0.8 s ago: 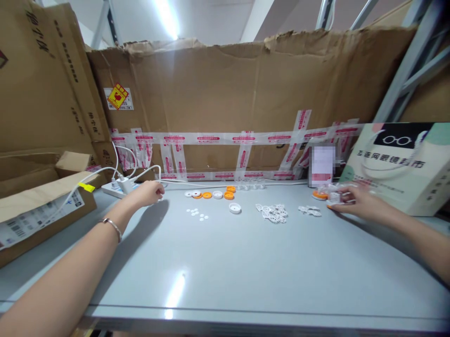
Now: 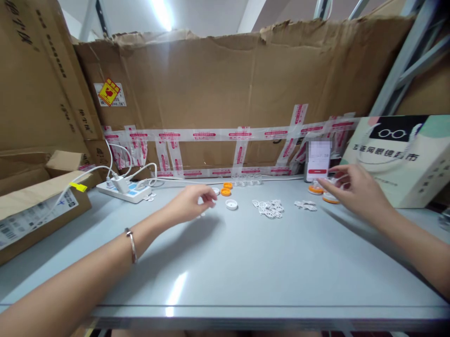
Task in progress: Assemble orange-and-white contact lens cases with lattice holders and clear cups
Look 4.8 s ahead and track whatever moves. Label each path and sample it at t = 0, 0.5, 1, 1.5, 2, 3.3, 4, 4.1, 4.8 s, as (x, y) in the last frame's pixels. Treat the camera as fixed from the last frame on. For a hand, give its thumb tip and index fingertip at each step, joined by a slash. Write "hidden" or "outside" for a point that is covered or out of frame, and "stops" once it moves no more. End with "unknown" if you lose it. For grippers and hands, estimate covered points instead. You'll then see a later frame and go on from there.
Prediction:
orange round cap: (195, 193) (195, 193) (195, 193) (194, 194) (194, 192) (230, 219) (229, 223) stops
white gear disc: hidden (235, 204) (230, 219) (228, 220) (228, 220) hidden hidden hidden hidden
left hand: (212, 202)/(214, 202) (232, 220)/(238, 214) (189, 190)/(188, 186) (198, 191)/(194, 187) (195, 188)/(195, 188) (227, 220)/(225, 224) (191, 202)/(192, 203) (176, 203)/(177, 205) (158, 216)/(158, 217)
right hand: (319, 181)/(329, 174) (256, 205)/(254, 202) (230, 227)/(228, 221) (230, 227)/(226, 220) (231, 227)/(228, 220) (233, 226)/(229, 216) (230, 228)/(229, 221) stops

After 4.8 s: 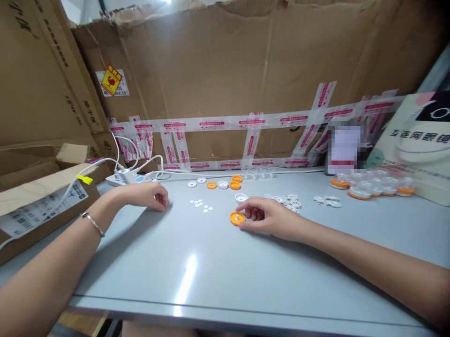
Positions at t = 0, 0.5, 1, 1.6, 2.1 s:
left hand: (163, 209)/(164, 210) (165, 202)/(165, 206) (227, 207)/(224, 210) (236, 215)/(235, 218) (235, 219)/(238, 221)

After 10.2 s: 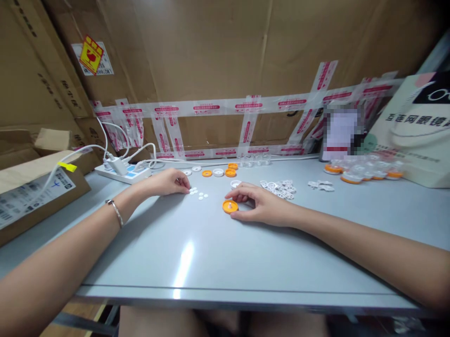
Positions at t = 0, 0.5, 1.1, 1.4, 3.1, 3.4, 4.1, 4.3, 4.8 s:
tiny white gear: (191, 191) (217, 194) (228, 211) (229, 212) hidden hidden hidden hidden hidden
left hand: (189, 191)/(188, 191) (212, 196)/(215, 199) (221, 210)/(227, 216) (221, 215)/(228, 218) unknown

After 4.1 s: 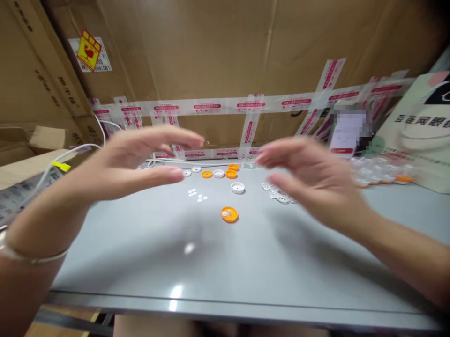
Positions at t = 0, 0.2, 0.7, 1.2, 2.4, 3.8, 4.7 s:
orange round cap: (229, 214) (229, 214) (229, 206) (229, 205) (229, 206) (229, 213) (228, 219)
tiny white gear: (191, 194) (191, 193) (193, 193) (191, 187) (228, 204) hidden hidden

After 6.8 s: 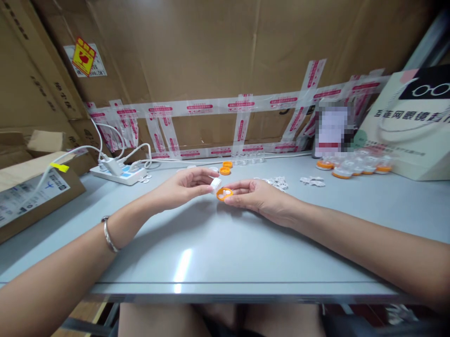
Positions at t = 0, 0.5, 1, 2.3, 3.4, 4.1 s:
white round case body: (216, 184) (219, 187) (220, 189) (223, 192) (217, 201) (218, 201)
left hand: (215, 189)/(220, 179) (220, 192)/(225, 185) (218, 196)/(224, 184) (222, 199)/(223, 196) (222, 207)/(223, 204) (222, 208)/(223, 200)
right hand: (223, 202)/(221, 191) (221, 199)/(222, 190) (221, 201)/(222, 191) (220, 206)/(222, 195) (301, 158)/(313, 162) (289, 169)/(294, 170)

